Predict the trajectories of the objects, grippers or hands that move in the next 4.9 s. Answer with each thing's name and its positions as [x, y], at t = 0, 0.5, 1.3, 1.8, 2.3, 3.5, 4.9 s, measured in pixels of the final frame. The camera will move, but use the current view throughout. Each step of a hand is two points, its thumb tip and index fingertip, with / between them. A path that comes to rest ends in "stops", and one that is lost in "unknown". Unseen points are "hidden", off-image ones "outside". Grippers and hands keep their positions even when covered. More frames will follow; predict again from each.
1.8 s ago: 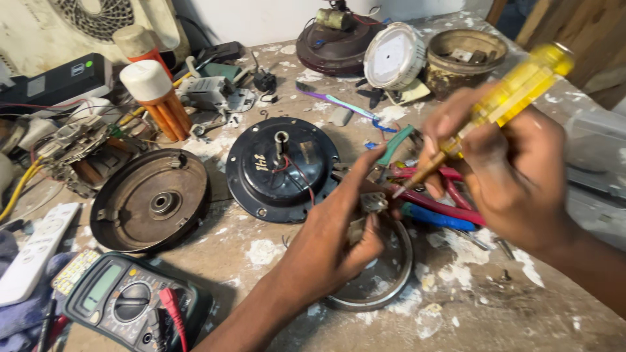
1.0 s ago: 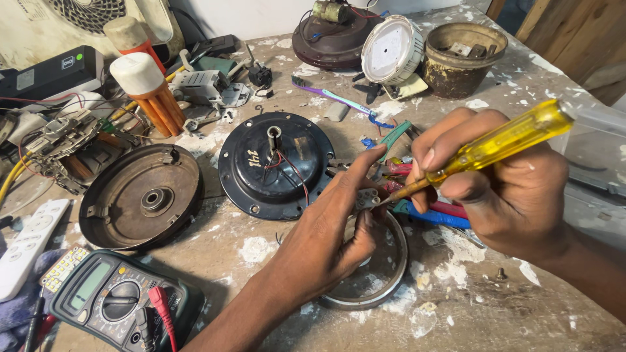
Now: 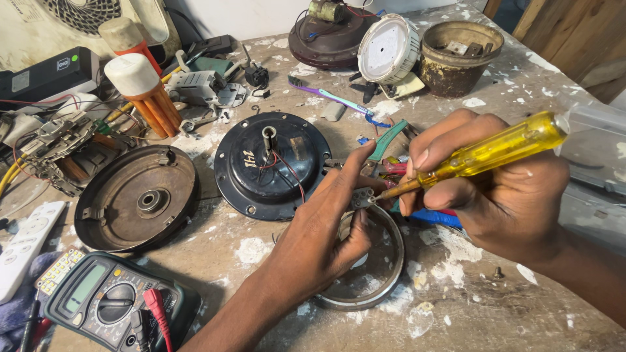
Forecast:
yellow-handled screwdriver: [474, 157] [469, 173] [432, 177] [414, 183] [446, 186] [458, 186] [454, 194]
small terminal block with wired white capacitor: [361, 198] [359, 196] [352, 189] [352, 191] [352, 194] [355, 197] [358, 200]
left hand: [369, 223]/[367, 138] [365, 219]/[363, 139] [353, 210]/[351, 136] [352, 211]/[351, 139] [353, 215]/[350, 142] [355, 219]/[356, 140] [359, 224]/[359, 146]
right hand: [438, 199]/[428, 157] [411, 211]/[422, 165] [412, 210]/[437, 150] [419, 210]/[433, 170] [419, 208]/[459, 167] [430, 208]/[474, 176] [434, 226]/[455, 178]

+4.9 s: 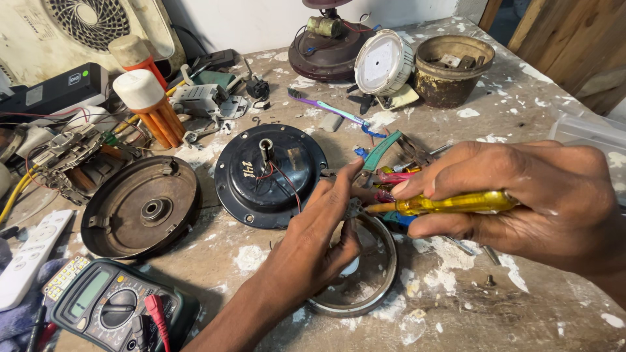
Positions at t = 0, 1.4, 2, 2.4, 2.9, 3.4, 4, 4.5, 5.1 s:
yellow-handled screwdriver: [442, 203] [435, 207] [444, 189] [435, 199] [421, 206] [433, 204] [444, 205] [469, 172] [476, 190]
small terminal block with wired white capacitor: [353, 208] [353, 207] [353, 206] [351, 204] [356, 209] [350, 206] [358, 212] [355, 206] [341, 205]
left hand: [355, 232]/[353, 156] [354, 231]/[351, 157] [352, 231]/[352, 154] [352, 229]/[351, 154] [354, 235]/[353, 159] [348, 230]/[350, 155] [353, 238]/[357, 163] [361, 230]/[359, 150] [348, 221]/[330, 138]
right hand: [424, 234]/[443, 188] [419, 235]/[439, 194] [430, 201]/[456, 164] [425, 225]/[437, 178] [428, 239]/[438, 199] [443, 232]/[447, 192] [426, 215]/[462, 193] [504, 191]/[494, 159] [493, 223]/[481, 198]

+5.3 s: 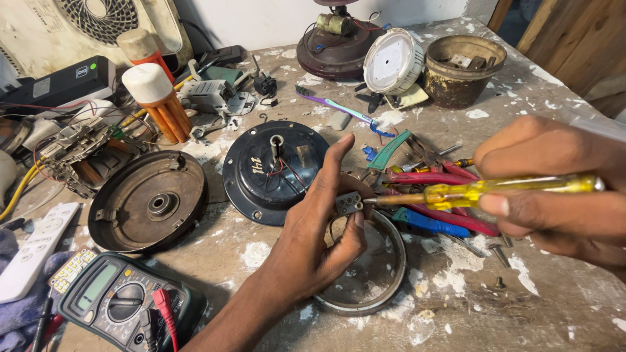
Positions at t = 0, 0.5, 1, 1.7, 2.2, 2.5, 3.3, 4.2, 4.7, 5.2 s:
yellow-handled screwdriver: [481, 192] [467, 203] [460, 212] [425, 218] [448, 215] [444, 213] [444, 217] [424, 201] [423, 222] [428, 206]
left hand: [358, 218]/[342, 136] [356, 224]/[346, 138] [354, 227]/[352, 142] [350, 236]/[346, 148] [352, 237]/[351, 148] [349, 228]/[343, 144] [350, 233]/[346, 146] [346, 224]/[340, 142] [345, 231]/[345, 146] [340, 219]/[329, 138]
right hand: [497, 220]/[480, 197] [467, 236]/[464, 216] [461, 241]/[457, 230] [456, 256]/[441, 209] [452, 245]/[476, 200] [442, 238]/[456, 191] [448, 252]/[468, 204] [429, 231]/[434, 188] [430, 248]/[444, 205] [430, 233]/[439, 184]

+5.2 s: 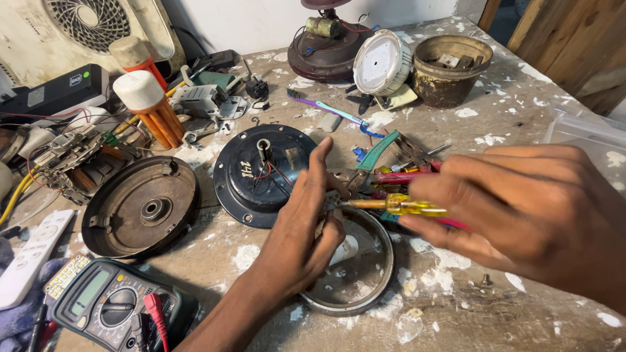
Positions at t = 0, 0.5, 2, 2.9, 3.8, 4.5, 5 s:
yellow-handled screwdriver: [416, 205] [410, 226] [443, 184] [442, 196] [404, 219] [426, 215] [436, 224]
small terminal block with wired white capacitor: [331, 201] [337, 206] [335, 194] [341, 200] [343, 207] [347, 208] [353, 211]
left hand: [331, 221]/[318, 140] [335, 227]/[327, 144] [339, 212]/[322, 130] [337, 223]/[329, 135] [341, 231]/[331, 139] [340, 234]/[339, 144] [344, 237]/[345, 145]
right hand: [418, 232]/[425, 183] [410, 251]/[424, 213] [462, 200]/[430, 188] [465, 225]/[417, 211] [426, 251]/[419, 208] [431, 248]/[437, 198] [424, 256]/[449, 207]

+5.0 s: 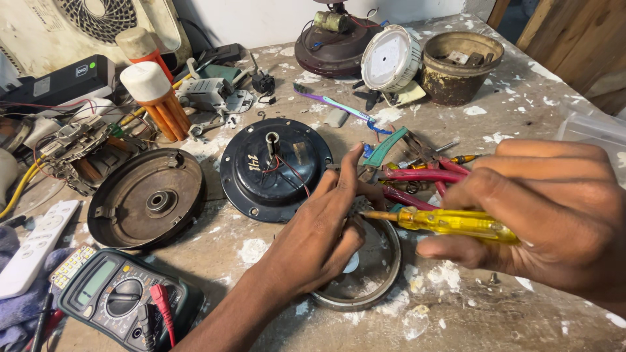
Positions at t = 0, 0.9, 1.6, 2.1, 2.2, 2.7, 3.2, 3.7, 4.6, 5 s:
yellow-handled screwdriver: [445, 221] [438, 217] [434, 215] [427, 210] [429, 208] [441, 200] [436, 106] [380, 169] [406, 146] [511, 141]
small terminal block with wired white capacitor: [360, 207] [356, 204] [355, 203] [355, 204] [354, 204] [356, 203] [337, 179] [348, 178] [345, 177] [358, 184]
left hand: [350, 233]/[353, 140] [347, 230]/[351, 138] [355, 239]/[349, 139] [357, 239]/[353, 139] [354, 238]/[351, 140] [355, 240]/[353, 137] [330, 206]/[331, 115] [352, 199]/[320, 125] [347, 201]/[323, 120] [361, 205]/[368, 163]
right hand: [432, 252]/[458, 204] [432, 239]/[445, 197] [436, 250]/[444, 194] [443, 234]/[454, 197] [439, 228]/[452, 195] [438, 217]/[476, 180] [460, 129]/[436, 120] [366, 225]/[369, 188] [397, 186]/[396, 168] [502, 142]/[503, 119]

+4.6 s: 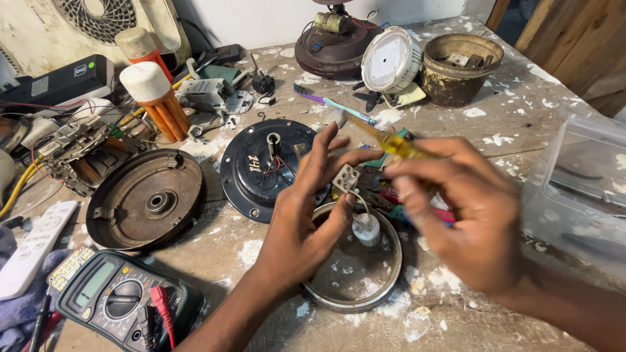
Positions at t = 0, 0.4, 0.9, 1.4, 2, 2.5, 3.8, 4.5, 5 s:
yellow-handled screwdriver: [406, 148] [511, 143] [467, 202] [454, 220] [451, 215] [447, 210] [478, 234] [460, 210] [453, 212]
small terminal block with wired white capacitor: [345, 178] [359, 185] [350, 183] [349, 183] [353, 185] [363, 184] [372, 195] [354, 177] [354, 178]
left hand: [347, 202]/[323, 121] [361, 206]/[369, 164] [351, 203]/[370, 170] [349, 203]/[368, 167] [350, 206]/[369, 167] [354, 206]/[372, 155] [358, 213]/[381, 168] [353, 196]/[370, 159] [347, 196]/[374, 156]
right hand: [398, 187]/[397, 170] [503, 144]/[503, 121] [456, 212]/[467, 172] [439, 245]/[449, 198] [432, 226]/[442, 191] [420, 226]/[435, 187] [435, 213]/[471, 219] [435, 234]/[448, 190] [443, 240]/[436, 198]

